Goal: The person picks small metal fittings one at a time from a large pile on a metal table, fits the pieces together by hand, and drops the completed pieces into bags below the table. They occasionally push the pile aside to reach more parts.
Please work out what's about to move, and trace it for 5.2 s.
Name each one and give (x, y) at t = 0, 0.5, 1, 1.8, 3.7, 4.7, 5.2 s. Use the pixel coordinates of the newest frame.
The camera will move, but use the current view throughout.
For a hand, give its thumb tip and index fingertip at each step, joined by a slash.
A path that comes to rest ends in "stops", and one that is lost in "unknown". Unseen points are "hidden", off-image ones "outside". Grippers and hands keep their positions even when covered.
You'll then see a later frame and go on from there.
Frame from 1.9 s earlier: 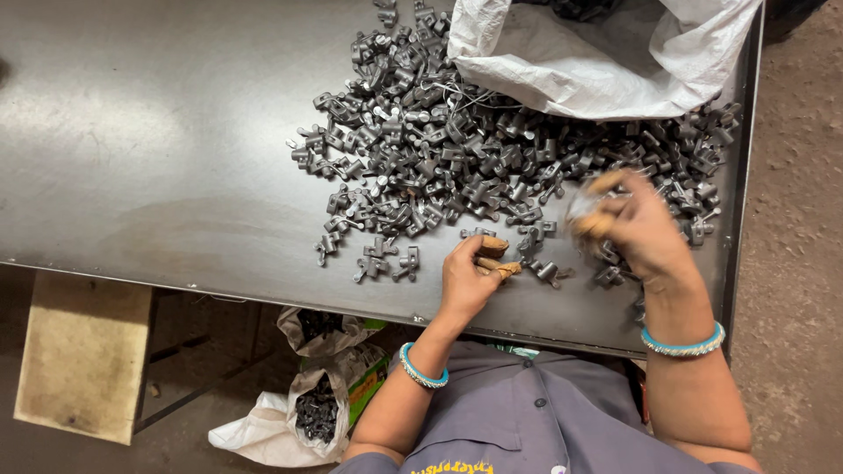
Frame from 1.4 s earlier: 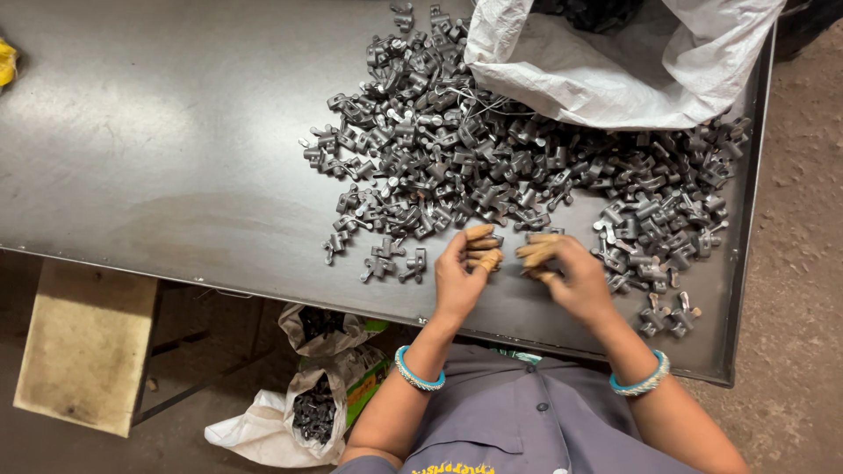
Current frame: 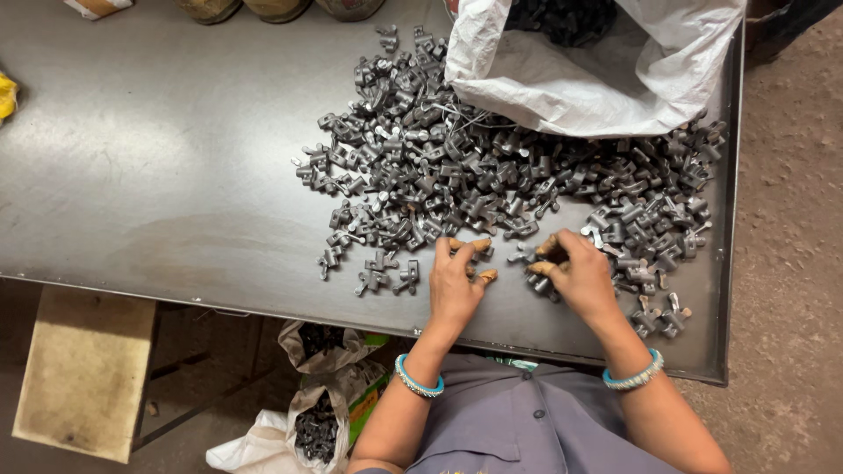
small grey metal fitting: (477, 263) (516, 270) (509, 261) (542, 273) hidden hidden hidden
left hand: (489, 275)/(485, 242) (512, 282)/(520, 257) (493, 272)/(492, 247) (522, 285)/(520, 267) (241, 457)/(221, 472) (486, 245)/(479, 206) (490, 245)/(482, 206)
right hand: (537, 264)/(548, 249) (576, 264)/(573, 252) (527, 293)/(540, 269) (570, 265)/(565, 255) unknown

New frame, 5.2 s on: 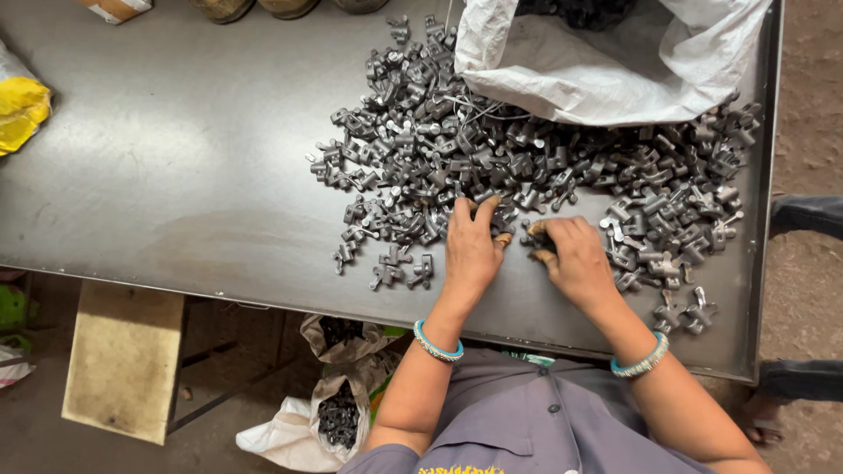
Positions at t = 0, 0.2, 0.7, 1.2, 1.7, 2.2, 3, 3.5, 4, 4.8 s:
small grey metal fitting: (537, 240) (548, 261) (563, 263) hidden hidden hidden hidden hidden hidden hidden
small grey metal fitting: (502, 217) (510, 243) (510, 255) (467, 257) (537, 255) (552, 269) (546, 266) (552, 267) hidden hidden
left hand: (505, 239)/(496, 198) (521, 262)/(507, 225) (516, 269)/(508, 242) (480, 262)/(472, 242) (531, 273)/(524, 240) (548, 269)/(542, 259) (526, 255)/(528, 227) (537, 264)/(534, 234) (508, 227)/(499, 159) (523, 299)/(514, 252)
right hand: (535, 255)/(537, 228) (551, 276)/(564, 252) (581, 269)/(576, 257) (529, 269)/(518, 241) (602, 265)/(613, 247) (575, 280)/(574, 260) (564, 279)/(575, 260) (568, 257)/(575, 248) (527, 184)/(517, 155) (578, 287)/(585, 259)

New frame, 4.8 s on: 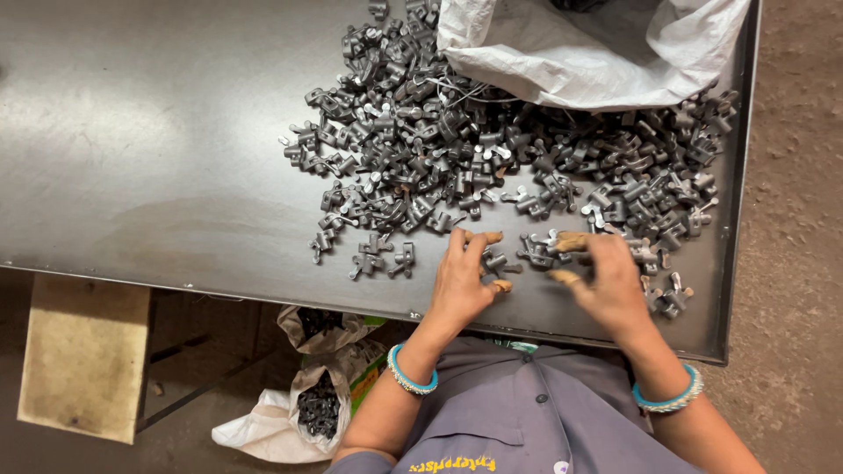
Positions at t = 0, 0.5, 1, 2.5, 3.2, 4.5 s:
small grey metal fitting: (498, 263) (492, 260) (514, 242) (516, 243) (530, 249) hidden
left hand: (507, 286)/(497, 239) (500, 278)/(492, 240) (499, 249)/(498, 232) (498, 251)/(493, 229) (511, 261)/(512, 237) (500, 242)/(501, 224)
right hand: (561, 274)/(568, 245) (545, 304)/(545, 279) (550, 296)/(564, 280) (547, 277)/(555, 246) (580, 262)/(567, 252) (528, 272)/(558, 248)

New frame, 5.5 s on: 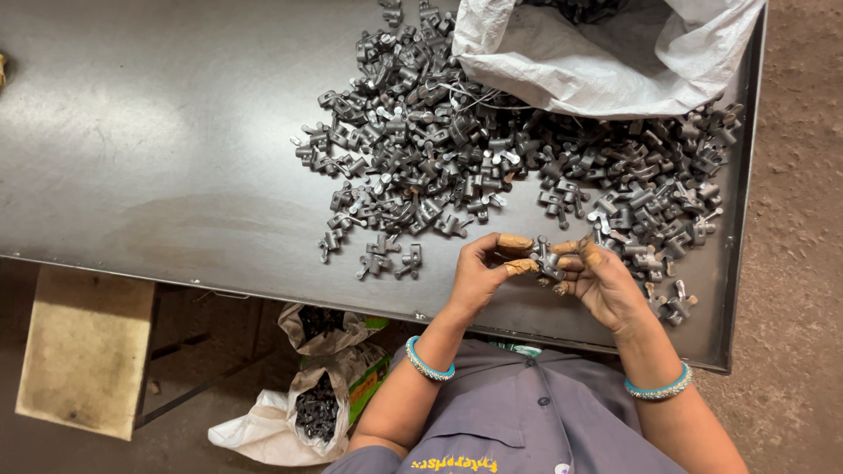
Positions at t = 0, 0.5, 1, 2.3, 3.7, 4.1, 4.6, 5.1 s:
small grey metal fitting: hidden hidden (499, 221) (323, 264) (252, 253) stops
small grey metal fitting: (545, 259) (608, 79) hidden hidden hidden hidden hidden hidden
small grey metal fitting: hidden (534, 258) (552, 262) hidden hidden hidden hidden hidden
small grey metal fitting: hidden hidden hidden (455, 231) (455, 231) (455, 231) (458, 236) (514, 233)
left hand: (526, 266)/(527, 246) (497, 225)/(477, 175) (511, 233)/(498, 198) (342, 249)/(331, 247) (522, 266)/(522, 253) (525, 272)/(522, 256) (476, 253)/(449, 212) (515, 262)/(509, 231)
right hand: (587, 247)/(559, 248) (578, 201)/(598, 171) (553, 270)/(561, 257) (515, 251)/(519, 227) (577, 247)/(561, 246) (548, 260)/(553, 252) (506, 215)/(526, 196) (578, 243)/(588, 225)

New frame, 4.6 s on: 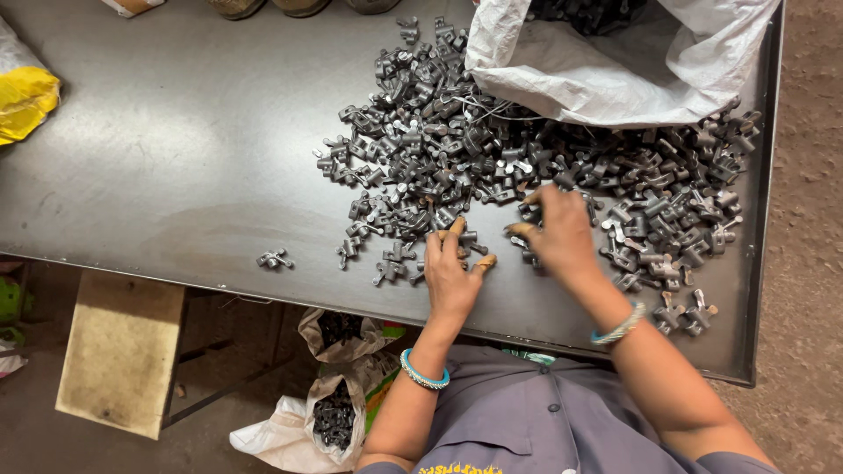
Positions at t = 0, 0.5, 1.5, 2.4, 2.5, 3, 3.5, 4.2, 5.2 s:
small grey metal fitting: (470, 244) (525, 240) (528, 237) (560, 261) (556, 265) hidden hidden hidden hidden
bunch of grey metal fittings: (399, 265) (399, 265) (399, 265) (399, 265) (399, 265) (399, 265) (403, 264) (441, 277) (557, 258)
left hand: (487, 260)/(460, 220) (526, 269)/(520, 238) (513, 259)/(514, 222) (538, 275)/(539, 260) (538, 279)/(537, 266) (403, 261)/(345, 208) (398, 272)/(369, 222) (468, 293)/(396, 243) (543, 273)/(530, 221)
right hand: (517, 223)/(536, 204) (589, 251)/(600, 232) (558, 283)/(555, 239) (586, 272)/(580, 261) (575, 273)/(571, 267) (575, 250)/(558, 234) (557, 279)/(563, 257) (575, 253)/(572, 235) (577, 275)/(586, 247)

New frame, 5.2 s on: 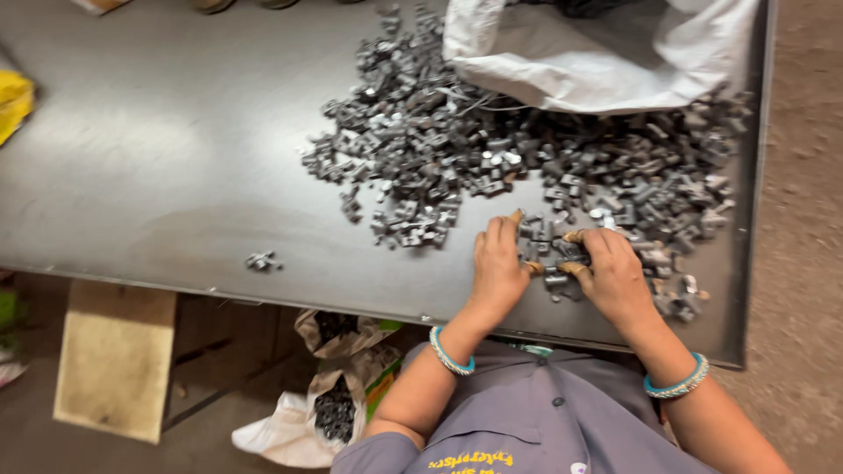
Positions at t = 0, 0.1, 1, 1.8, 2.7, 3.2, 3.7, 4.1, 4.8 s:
bunch of grey metal fittings: (547, 250) (554, 248) (535, 223) (535, 223) (535, 223) (535, 223) (535, 223) (535, 223) (526, 216)
small grey metal fitting: hidden hidden hidden hidden hidden (522, 252) (536, 265) (552, 270) hidden
left hand: (533, 266)/(518, 214) (534, 258)/(524, 206) (533, 249)/(537, 236) (517, 262)/(518, 231) (523, 266)/(522, 258) (480, 241)/(479, 226) (494, 262)/(478, 221) (494, 258)/(482, 223) (518, 246)/(525, 207)
right hand: (567, 267)/(575, 238) (577, 270)/(589, 238) (568, 279)/(566, 270) (567, 279)/(575, 267) (564, 268)/(568, 257) (538, 272)/(528, 245) (548, 273)/(552, 258) (569, 255)/(568, 243) (560, 293)/(550, 275)

